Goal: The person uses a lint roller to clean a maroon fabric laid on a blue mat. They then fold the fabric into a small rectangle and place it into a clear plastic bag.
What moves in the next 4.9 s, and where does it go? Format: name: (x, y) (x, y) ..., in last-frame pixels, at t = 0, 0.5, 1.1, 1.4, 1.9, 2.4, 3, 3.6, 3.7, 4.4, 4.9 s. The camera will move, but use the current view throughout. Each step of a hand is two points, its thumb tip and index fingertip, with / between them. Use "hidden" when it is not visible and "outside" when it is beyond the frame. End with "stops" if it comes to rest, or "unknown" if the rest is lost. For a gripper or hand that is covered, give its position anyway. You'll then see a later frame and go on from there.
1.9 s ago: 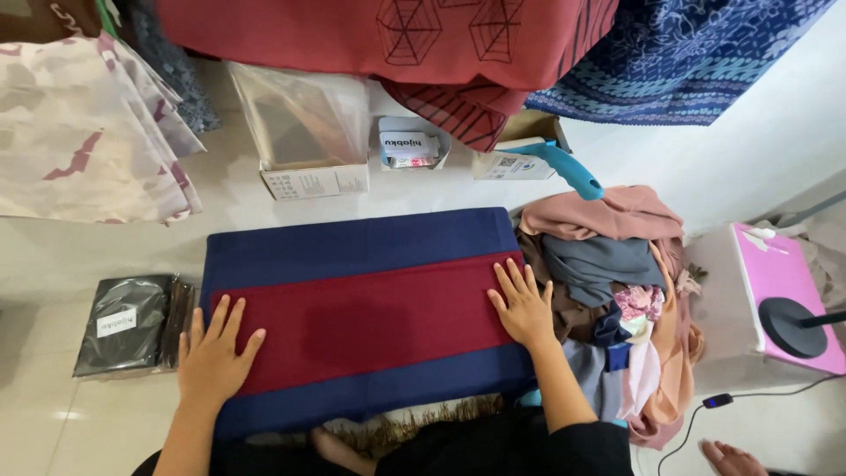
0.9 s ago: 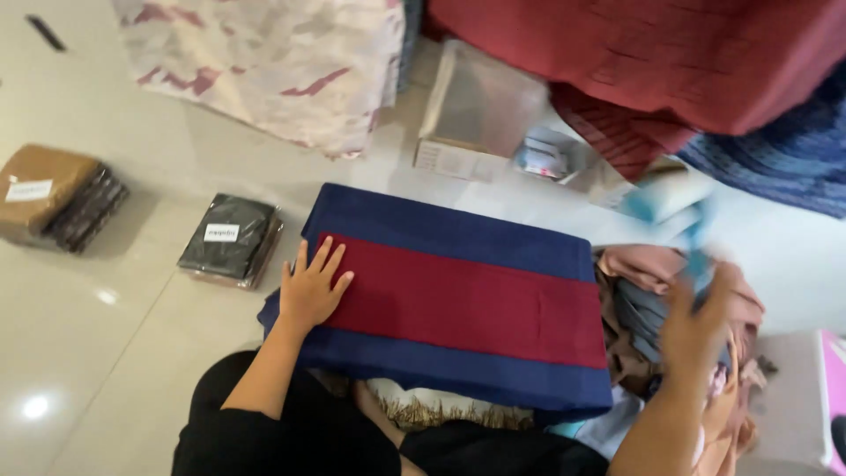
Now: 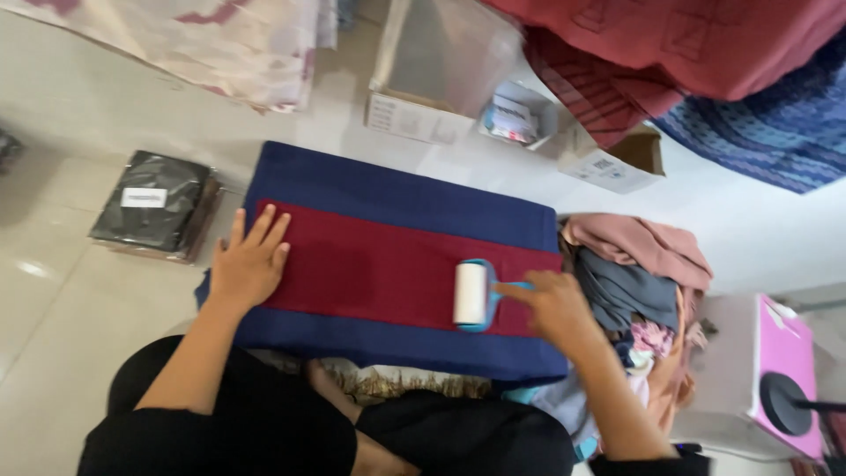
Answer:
maroon fabric: (397, 274) (397, 274) (397, 274) (397, 274) (397, 274) (397, 274) (397, 274) (397, 274) (397, 274) (397, 274) (424, 291)
blue lint roller: (484, 292) (495, 273) (405, 239) (502, 257) (574, 278) (543, 284) (564, 356) (561, 301) (571, 330) (708, 184) (650, 166)
left hand: (283, 247)/(285, 219) (284, 247)/(287, 221) (282, 248)/(285, 217) (282, 250)/(284, 221) (280, 251)/(280, 223) (290, 262)/(284, 229) (285, 266)/(278, 234) (272, 264)/(267, 233) (271, 265)/(267, 232) (274, 255)/(253, 238) (281, 257)/(259, 258)
right hand: (529, 318)/(498, 290) (543, 292)/(517, 273) (453, 250)/(421, 235) (542, 264)/(518, 253) (612, 307)/(602, 290) (549, 323)/(557, 296) (577, 406)/(584, 370) (569, 338)/(577, 309) (580, 372)/(588, 339) (738, 252)/(744, 217) (666, 180)/(683, 169)

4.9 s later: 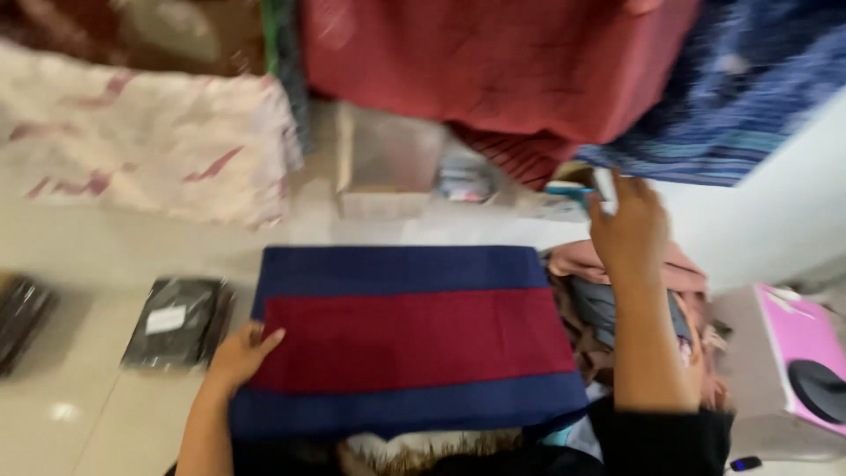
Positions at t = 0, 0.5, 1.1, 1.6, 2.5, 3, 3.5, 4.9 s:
maroon fabric: (412, 340) (401, 336) (493, 329) (473, 328) (501, 330) (487, 334) (487, 333) (483, 392)
left hand: (280, 333)/(261, 339) (276, 329)/(272, 298) (507, 326)/(494, 263) (549, 339)/(541, 289) (476, 328)/(472, 303) (474, 351)/(464, 310) (432, 295)/(430, 289) (444, 329)/(442, 308)
right hand: (590, 200)/(603, 188) (392, 333)/(405, 300) (530, 306)/(523, 289) (588, 341)/(578, 322) (569, 354)/(585, 327) (519, 321)/(537, 296) (527, 318)/(549, 295) (576, 366)/(573, 348)

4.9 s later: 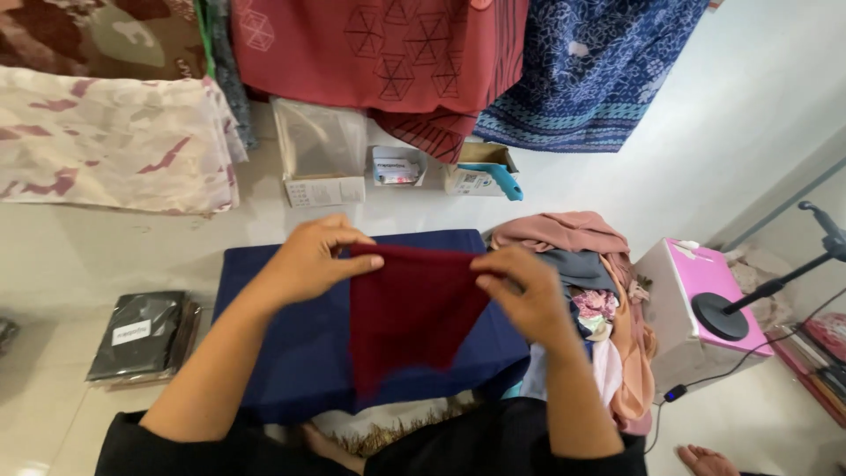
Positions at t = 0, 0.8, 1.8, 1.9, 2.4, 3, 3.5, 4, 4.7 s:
maroon fabric: (410, 311) (390, 267) (390, 290) stops
blue lint roller: (493, 172) (493, 172) (493, 172) (493, 172) (493, 161) (422, 327) (406, 238) (425, 331) (410, 255)
left hand: (375, 267)/(374, 254) (351, 317)/(360, 312) (381, 310)/(367, 285) (381, 309)/(365, 283) (366, 320)/(342, 292) (376, 348)/(353, 316) (374, 347)/(361, 318) (377, 347)/(362, 316) (373, 345)/(356, 317)
right hand: (476, 278)/(469, 263) (437, 312)/(426, 314) (392, 317)/(418, 294) (396, 315)/(419, 291) (506, 171)/(516, 148) (431, 366)/(435, 334) (405, 266)/(413, 243) (437, 373)/(439, 338) (413, 279)/(419, 258)

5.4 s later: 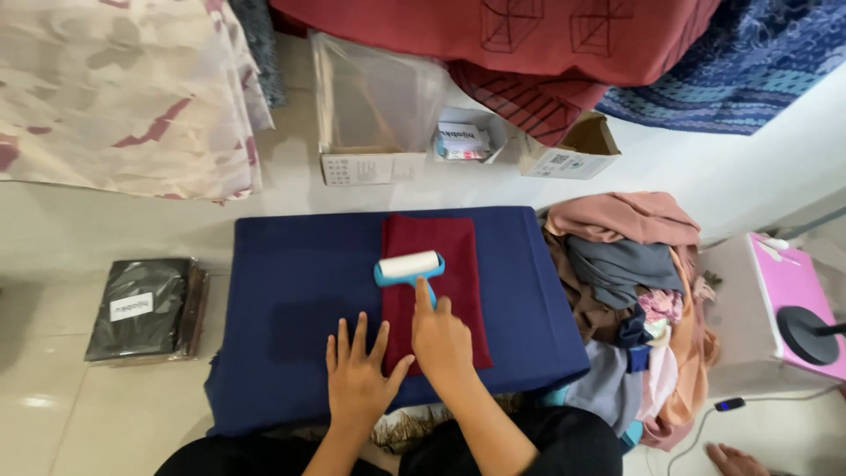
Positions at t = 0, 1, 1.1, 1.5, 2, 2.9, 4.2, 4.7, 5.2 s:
maroon fabric: (436, 291) (436, 291) (436, 291) (436, 291) (436, 291) (436, 291) (429, 293) (418, 307) (451, 279)
blue lint roller: (412, 274) (428, 345) (430, 347) (510, 358) (495, 325) (480, 259) (565, 273) stops
left hand: (410, 358)/(383, 325) (390, 353)/(383, 324) (390, 353)/(383, 325) (389, 352)/(387, 325) (438, 333)/(433, 301) (457, 346)/(429, 303) (405, 254)/(371, 243) (393, 234)/(376, 232) (424, 218)/(416, 197)
right hand: (422, 313)/(426, 279) (479, 357)/(457, 330) (475, 355)/(455, 330) (547, 377)/(530, 349) (486, 366)/(488, 334) (469, 296)/(474, 271) (456, 252)/(474, 234) (436, 243)/(447, 237) (498, 228)/(511, 187)

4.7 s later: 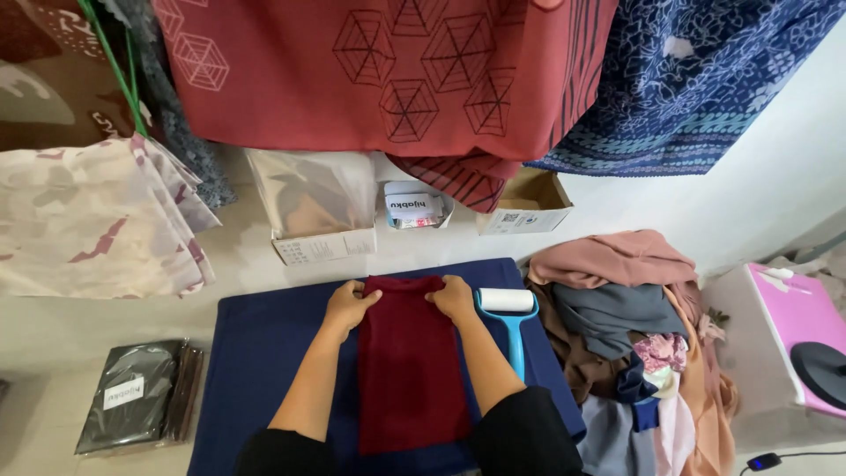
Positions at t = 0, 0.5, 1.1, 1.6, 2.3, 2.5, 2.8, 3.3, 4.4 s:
maroon fabric: (410, 364) (419, 336) (409, 358) (414, 364) stops
blue lint roller: (509, 312) (509, 312) (509, 312) (516, 343) (414, 309) (409, 317) (426, 433) (439, 462) (473, 462)
left hand: (378, 291)/(364, 289) (384, 283)/(378, 261) (349, 449)/(369, 445) (347, 458)/(364, 453) (402, 438)/(370, 391) (402, 438)/(369, 391) (399, 436)/(369, 389) stops
right hand: (427, 296)/(438, 288) (466, 284)/(478, 242) (477, 437)/(445, 422) (514, 365)/(529, 344) (426, 327)/(426, 305) (428, 336)/(428, 313) (471, 457)/(464, 416) (492, 470)/(483, 426) outside/(510, 442)

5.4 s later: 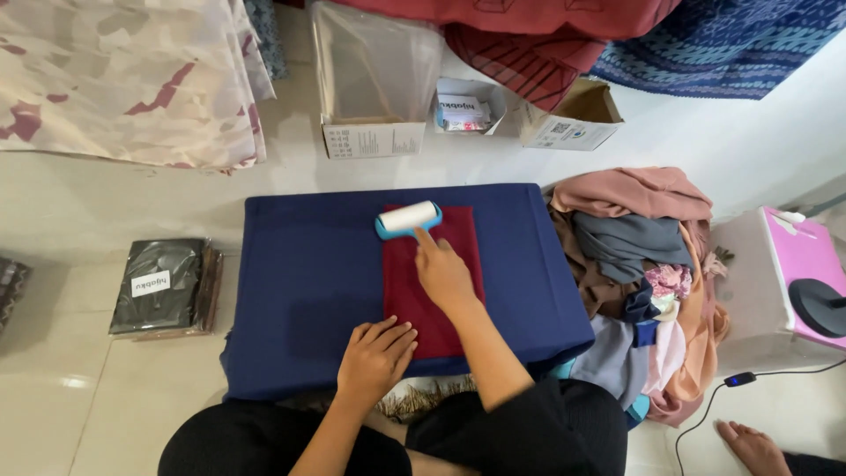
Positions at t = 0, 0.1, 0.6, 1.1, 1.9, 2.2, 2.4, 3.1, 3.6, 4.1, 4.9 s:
blue lint roller: (411, 225) (423, 246) (495, 294) (427, 303) (513, 291) (474, 263) (509, 288) (598, 99) (597, 135) stops
left hand: (412, 343)/(412, 330) (413, 342)/(413, 330) (403, 311)/(406, 299) (400, 251)/(419, 233) (438, 298)/(421, 265) (441, 298)/(421, 265) (444, 302)/(424, 268) (439, 305)/(420, 269) (431, 298)/(420, 264) (416, 367)/(428, 316) (411, 360)/(417, 309)
right hand: (423, 253)/(420, 229) (437, 276)/(432, 250) (538, 314)/(524, 286) (465, 299)/(442, 288) (556, 309)/(534, 287) (510, 286)/(493, 265) (545, 313)/(526, 289) (620, 132)/(618, 106) (498, 304)/(496, 277) (469, 362)/(455, 318) (483, 307)/(464, 294)

